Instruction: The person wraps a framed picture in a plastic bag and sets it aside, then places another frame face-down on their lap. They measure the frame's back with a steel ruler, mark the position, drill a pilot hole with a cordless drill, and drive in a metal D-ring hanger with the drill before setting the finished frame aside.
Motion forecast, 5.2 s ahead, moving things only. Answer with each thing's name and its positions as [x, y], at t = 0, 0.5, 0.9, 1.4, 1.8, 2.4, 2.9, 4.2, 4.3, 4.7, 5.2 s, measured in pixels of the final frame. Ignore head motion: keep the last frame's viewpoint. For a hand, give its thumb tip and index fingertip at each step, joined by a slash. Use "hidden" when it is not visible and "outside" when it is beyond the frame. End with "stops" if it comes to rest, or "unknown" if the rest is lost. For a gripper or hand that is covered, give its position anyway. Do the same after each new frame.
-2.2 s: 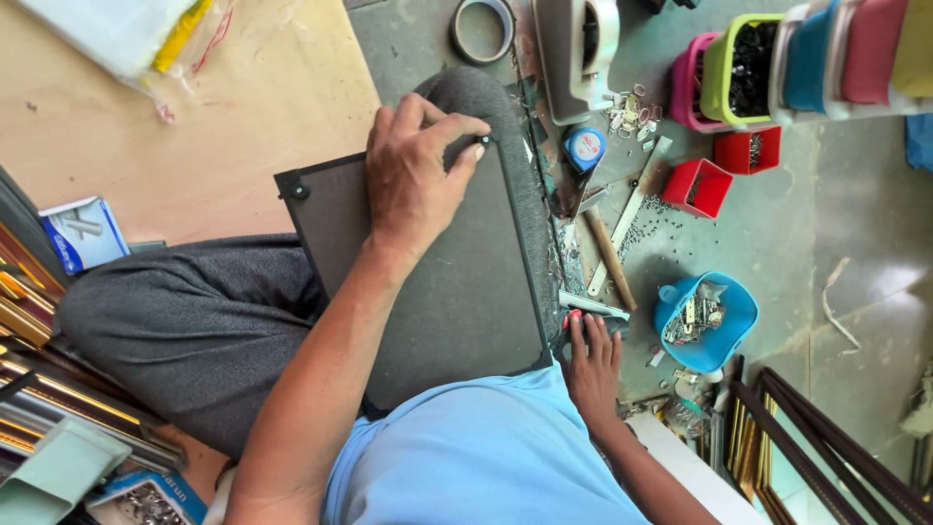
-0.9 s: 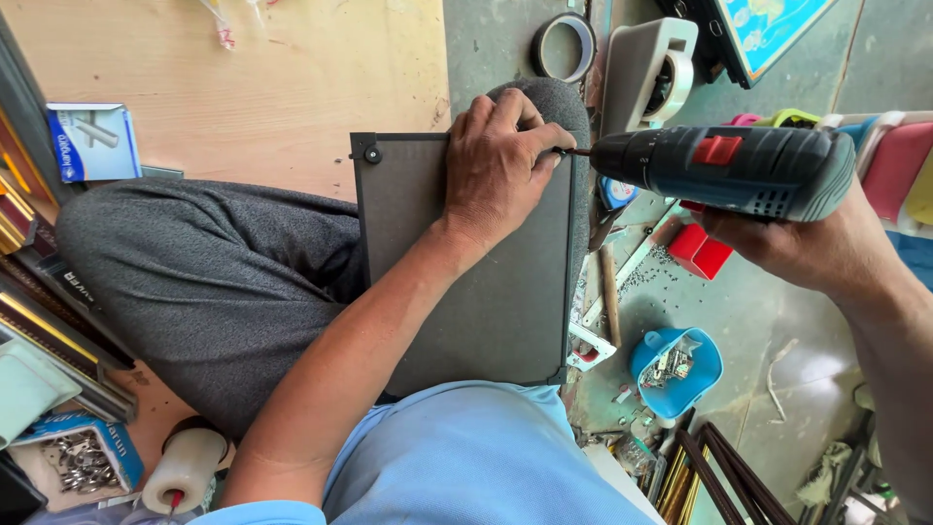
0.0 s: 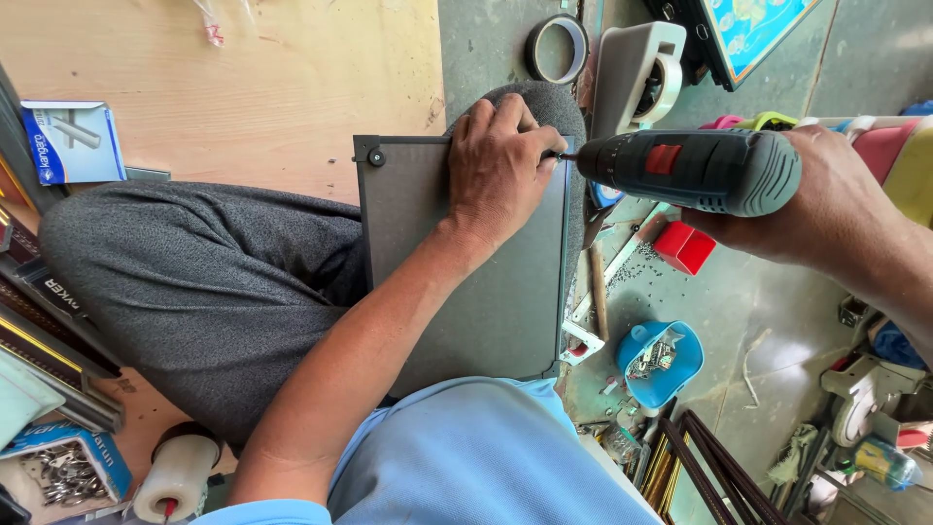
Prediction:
black picture frame: [466, 265] [465, 265] [467, 271] [483, 245] [531, 273] [432, 248] [438, 238] [506, 273] [516, 266] [500, 255] [498, 258]
cordless drill: [697, 168] [689, 164] [685, 178] [580, 402] [559, 399] stops
wooden-handled hammer: [598, 289] [598, 289] [598, 289] [598, 289] [605, 307] [595, 298] [589, 308] stops
steel ruler: [622, 257] [622, 257] [622, 257] [622, 257] [622, 257] [622, 257] [630, 248] [675, 156] [554, 163] [504, 173] [510, 173]
left hand: [551, 166]/[559, 147] [550, 165]/[558, 145] [552, 165]/[558, 143] [519, 99]/[494, 69] [393, 291]/[398, 267] [391, 393]/[384, 370] [399, 383]/[393, 361] [420, 139]/[403, 95] [400, 137]/[389, 103] [400, 144]/[392, 143] [399, 142]/[388, 149]
right hand: [691, 221]/[701, 175] [697, 215]/[708, 180] [677, 227]/[681, 186] [593, 408]/[607, 389] [609, 356]/[615, 343] [585, 318]/[596, 302] [599, 290]/[610, 300] [678, 260]/[680, 257] [664, 227]/[666, 223] [599, 184]/[615, 174] [621, 181]/[638, 175]

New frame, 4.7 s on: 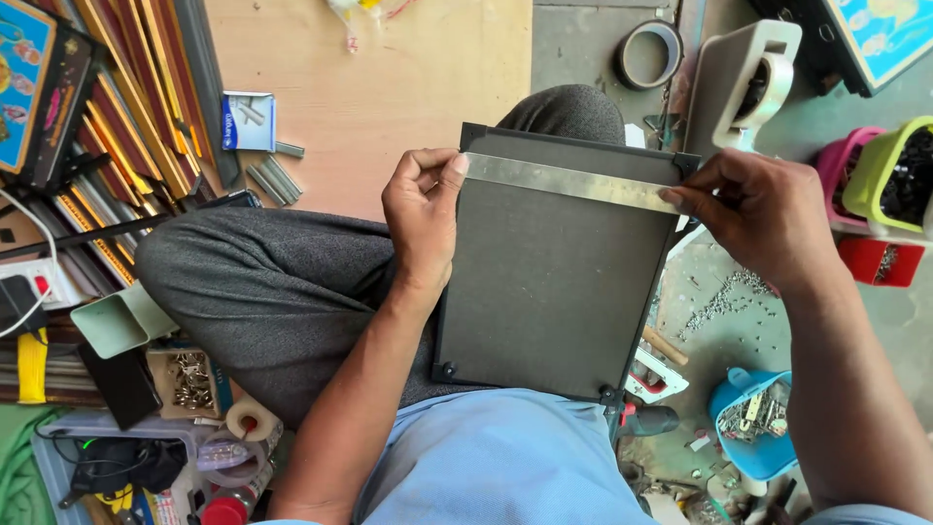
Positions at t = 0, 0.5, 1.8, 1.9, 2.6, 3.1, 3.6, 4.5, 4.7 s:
steel ruler: [571, 184] [576, 184] [591, 184] [596, 185] [597, 185] [598, 187] [598, 190] [597, 182] [595, 182]
white card pieces: [634, 136] [634, 136] [634, 136] [634, 136] [634, 136] [634, 136] [624, 162] [621, 152] [622, 151]
left hand: [462, 158]/[458, 157] [461, 157]/[452, 163] [499, 180]/[457, 168] stops
right hand: [671, 198]/[694, 188] [704, 195]/[729, 189] [666, 230]/[710, 203] [683, 216]/[710, 190] [705, 231]/[731, 247] [702, 242]/[714, 244] [652, 201]/[684, 175] [631, 177]/[667, 175] [628, 178]/[675, 169]

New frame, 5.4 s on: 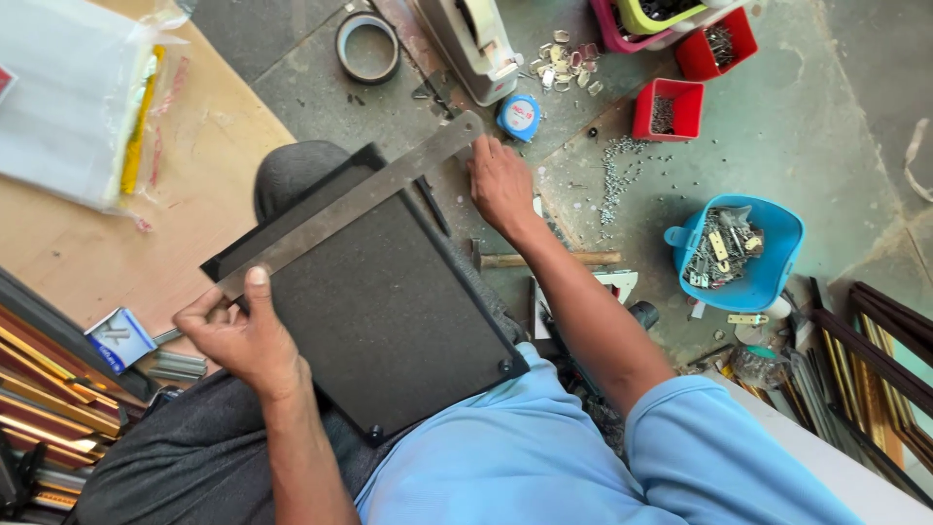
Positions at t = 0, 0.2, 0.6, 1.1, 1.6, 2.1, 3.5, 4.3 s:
black picture frame: [372, 295] [372, 293] [378, 284] [362, 291] [349, 298] [343, 297] stops
steel ruler: [353, 204] [350, 206] [352, 201] [350, 201] [328, 204] [281, 220] [262, 228] [253, 230]
white card pieces: [534, 128] [566, 126] [792, 80] [745, 81] stops
long marking nail: hidden hidden hidden hidden hidden [473, 116] [267, 158] [265, 201]
left hand: [256, 273]/[216, 290] [256, 270]/[221, 291] [258, 267]/[218, 288] [247, 272]/[197, 293] [242, 262]/[195, 291] [234, 259]/[188, 287] stops
right hand: [471, 163]/[479, 144] [569, 154]/[595, 136] [787, 92]/[792, 94] [447, 174]/[451, 164] [412, 181]/[420, 168] [477, 87]/[470, 78] [275, 155]/[281, 148] [278, 202]/[268, 197]

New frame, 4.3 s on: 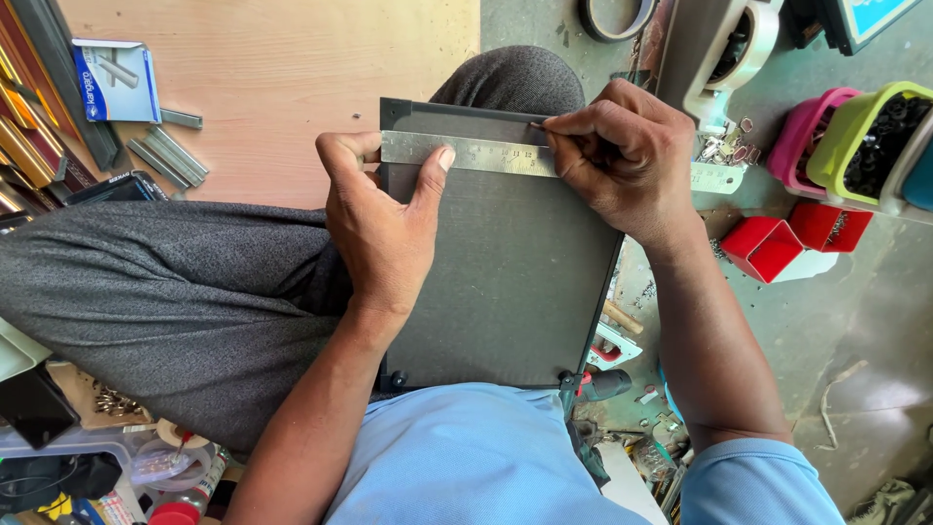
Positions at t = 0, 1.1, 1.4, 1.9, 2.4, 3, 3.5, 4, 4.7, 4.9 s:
black picture frame: [499, 255] [501, 254] [501, 257] [507, 264] [496, 265] [469, 257] [508, 264] [508, 264] [498, 254] [500, 253]
steel ruler: [542, 160] [537, 166] [540, 169] [562, 189] [636, 252] [651, 236] stops
long marking nail: [539, 125] [546, 138] [585, 126] [658, 106] hidden hidden hidden [587, 245] [574, 119] [571, 79]
metal D-ring hanger: hidden hidden hidden hidden hidden hidden [748, 188] [557, 281] [553, 143] [527, 127]
left hand: [449, 153]/[382, 147] [450, 151]/[383, 147] [450, 150]/[383, 146] [450, 158]/[383, 152] [392, 192]/[367, 176] [352, 202]/[338, 194] [394, 196]/[390, 186] [548, 293]/[553, 275] [488, 119]/[487, 96] [495, 120]/[498, 107]
right hand: [548, 136]/[552, 127] [553, 151]/[551, 144] [555, 144]/[556, 138] [654, 129]/[653, 124] [669, 240]/[670, 239] [716, 168]/[724, 181] [755, 186]/[747, 188] [573, 292]/[581, 283] [567, 144]/[572, 137] [546, 125]/[547, 116]

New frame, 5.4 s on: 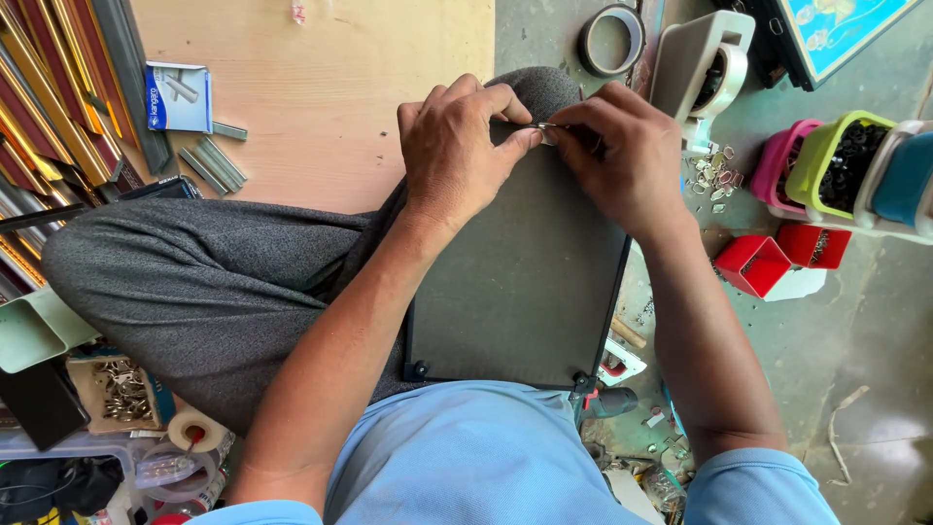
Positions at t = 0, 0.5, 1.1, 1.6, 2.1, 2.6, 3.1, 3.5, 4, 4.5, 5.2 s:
black picture frame: [516, 255] [516, 257] [518, 261] [519, 261] [525, 268] [538, 263] [548, 263] [539, 256] [540, 260] [539, 256] [530, 267]
wooden-handled hammer: [627, 332] [627, 332] [627, 332] [627, 332] [627, 332] [627, 332] [622, 309] [762, 225] [657, 196] [841, 290] [774, 215]
long marking nail: [605, 111] [623, 127] [578, 141] [576, 142] [580, 148] [584, 153] [592, 152] [592, 144] [592, 141] [591, 137] [576, 148]
metal D-ring hanger: [547, 133] [549, 130] [563, 140] [563, 139] [569, 132] [579, 133] [583, 129] [578, 122] [583, 119] [583, 114] [566, 129]
left hand: [539, 138]/[520, 124] [539, 140]/[542, 116] [551, 146]/[554, 131] [553, 148]/[555, 131] [577, 151]/[577, 139] [596, 152]/[591, 141] [594, 151]/[594, 143] [591, 145]/[594, 139] [580, 150]/[594, 146] [583, 138]/[590, 136] [565, 146]/[572, 133]
right hand: [555, 133]/[560, 117] [611, 116]/[611, 92] [585, 141]/[589, 126] [582, 142]/[589, 113] [594, 157]/[591, 117] [626, 283]/[628, 267] [592, 316]/[591, 293] [712, 272]/[716, 258] [696, 243]/[688, 193] [789, 275]/[807, 234] [720, 246]/[724, 237]

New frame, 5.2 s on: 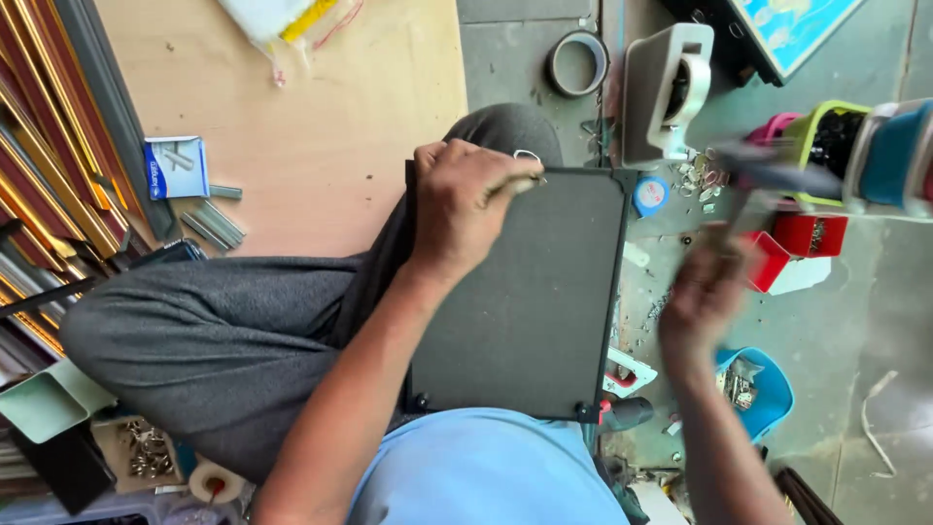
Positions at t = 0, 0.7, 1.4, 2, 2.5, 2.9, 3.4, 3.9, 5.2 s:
black picture frame: [513, 292] [521, 299] [535, 282] [544, 281] [543, 280] [543, 284] [523, 287] [503, 289] [513, 283]
wooden-handled hammer: [746, 219] [624, 332] [624, 332] [624, 332] [624, 332] [624, 332] [624, 332] hidden hidden
metal D-ring hanger: [528, 160] [538, 174] [539, 168] [544, 168] [541, 168] [543, 172] [541, 170] [527, 168] [530, 164]
left hand: [529, 176]/[533, 165] [526, 181]/[528, 167] [528, 178]/[533, 160] [536, 177]/[536, 162] [533, 178]/[533, 164] [530, 180]/[532, 163] [529, 178]/[530, 164] [521, 175]/[516, 158] [522, 174]/[521, 159]
right hand: [699, 253]/[703, 244] [633, 227]/[647, 198] [627, 222]/[633, 207] [785, 281]/[788, 277] [707, 281]/[723, 284] [692, 293]/[699, 296] [710, 242]/[713, 236] [539, 181]/[547, 174] [593, 326]/[595, 307]

